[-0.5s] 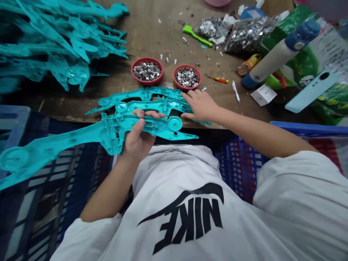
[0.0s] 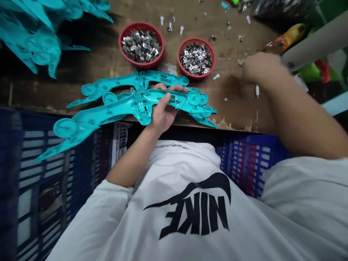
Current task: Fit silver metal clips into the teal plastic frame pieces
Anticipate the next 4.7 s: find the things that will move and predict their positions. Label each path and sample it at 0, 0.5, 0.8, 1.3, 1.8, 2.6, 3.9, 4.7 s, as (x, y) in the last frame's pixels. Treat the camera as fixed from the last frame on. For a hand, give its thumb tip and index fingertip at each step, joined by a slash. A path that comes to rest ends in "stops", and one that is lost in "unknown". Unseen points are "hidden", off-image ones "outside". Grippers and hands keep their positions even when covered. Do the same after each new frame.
teal plastic frame piece: (141, 106) (137, 97) (139, 110) (128, 113) (131, 114) (124, 100) (125, 107) (134, 99)
red and yellow screwdriver: (230, 83) (212, 119) (212, 126) (211, 131) (215, 129) (203, 119) (205, 114) hidden
left hand: (171, 90)/(165, 91) (146, 77)/(172, 101) (181, 104)/(176, 107) (165, 98)/(172, 107) (137, 88)/(178, 106) (129, 67)/(173, 95) (143, 70)/(179, 97) (147, 74)/(178, 94)

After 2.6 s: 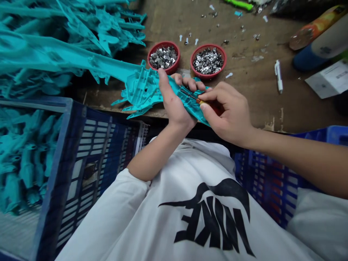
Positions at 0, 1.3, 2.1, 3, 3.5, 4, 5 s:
teal plastic frame piece: (141, 87) (141, 90) (149, 89) (163, 69) (177, 68) (178, 64) (166, 75)
red and yellow screwdriver: (204, 104) (209, 104) hidden (244, 85) (215, 102) (214, 102) (208, 115)
left hand: (145, 62)/(179, 85) (153, 61)/(182, 84) (160, 71)/(183, 84) (173, 63)/(194, 95) (195, 62)/(210, 91) (193, 56)/(201, 88) (184, 69)/(195, 90)
right hand: (200, 106)/(196, 105) (191, 100)/(204, 97) (198, 95)/(201, 94) (213, 83)/(225, 93) (200, 104)/(196, 105) (211, 104)/(197, 101) (192, 118)/(186, 112)

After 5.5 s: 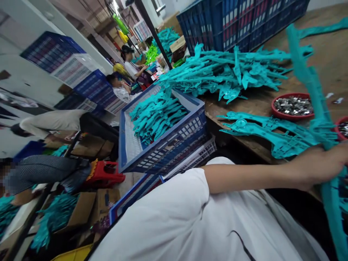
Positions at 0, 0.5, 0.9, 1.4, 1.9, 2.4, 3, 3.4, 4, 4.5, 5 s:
teal plastic frame piece: (324, 132) outside outside (303, 116) (250, 121) (258, 130) (264, 130) stops
red and yellow screwdriver: outside (334, 203) (324, 204) outside outside outside hidden hidden outside hidden hidden
left hand: outside outside outside (323, 111)/outside (272, 120)/(280, 131) (294, 144)/(287, 145) (299, 141)/(302, 145) (297, 140)/(303, 144) (303, 142)/(306, 147) (304, 143)/(300, 148) (305, 143)/(303, 148)

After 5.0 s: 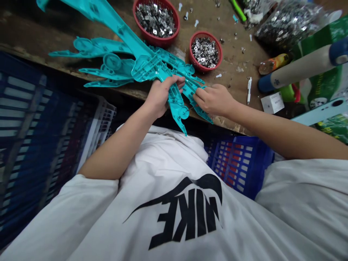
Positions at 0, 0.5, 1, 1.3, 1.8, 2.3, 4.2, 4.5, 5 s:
teal plastic frame piece: (147, 67) (148, 64) (147, 81) (142, 82) (96, 99) (87, 103) (135, 77) (135, 73) (87, 100)
teal plastic frame piece: hidden hidden hidden hidden (173, 94) (175, 97) (175, 101) stops
red and yellow screwdriver: hidden hidden hidden hidden (194, 102) (197, 102) (239, 97) stops
left hand: (180, 74)/(181, 80) (181, 75)/(182, 80) (180, 86)/(182, 90) (175, 84)/(178, 90) (165, 101)/(157, 104) (146, 107)/(142, 108) (173, 63)/(158, 71) (174, 61)/(162, 68) (147, 88)/(136, 93)
right hand: (196, 96)/(195, 102) (212, 65)/(211, 67) (193, 83)/(186, 82) (188, 82)/(183, 83) (189, 108)/(190, 95) (189, 106)/(193, 93) (197, 55)/(193, 56) (200, 57)/(198, 59) (137, 40)/outside

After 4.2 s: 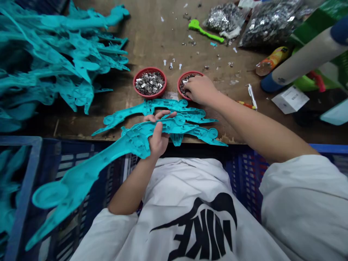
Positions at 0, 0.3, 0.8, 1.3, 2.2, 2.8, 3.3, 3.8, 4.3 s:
teal plastic frame piece: (139, 139) (139, 134) (110, 174) (119, 176) (129, 160) (139, 146) (154, 143) (158, 142) (163, 133)
small red basket of metal clips: (150, 83) (150, 83) (146, 84) (212, 79) (217, 106) (221, 105) stops
small silver metal clip: hidden hidden hidden hidden hidden hidden (222, 95) (225, 86) (202, 129)
left hand: (162, 121)/(156, 122) (163, 116)/(159, 118) (146, 148)/(142, 150) (156, 155)/(142, 149) unknown
right hand: (187, 91)/(185, 90) (190, 90)/(189, 91) (140, 100)/(131, 66) (200, 95)/(203, 58) (207, 121)/(206, 90) (211, 106)/(214, 105) (219, 101)/(223, 99) (221, 89)/(221, 88) (204, 133)/(196, 131)

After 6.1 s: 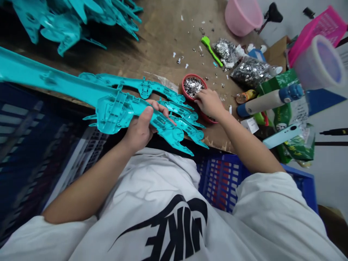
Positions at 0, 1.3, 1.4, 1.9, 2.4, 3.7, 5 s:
teal plastic frame piece: (113, 111) (142, 119) (143, 119) (174, 113) (174, 122) (172, 123) (178, 107)
small silver metal clip: hidden (204, 84) (205, 85) (209, 122) (211, 133) (206, 134) hidden
left hand: (153, 103)/(158, 111) (179, 118)/(177, 127) (181, 119)/(177, 126) (215, 127)/(196, 122) (209, 135)/(196, 128) (207, 123)/(198, 121) (200, 110)/(198, 118)
right hand: (197, 97)/(193, 98) (200, 87)/(205, 82) (201, 89)/(208, 83) (209, 128)/(213, 117) (208, 140)/(215, 135) (202, 134)/(211, 132) (195, 139)/(199, 138)

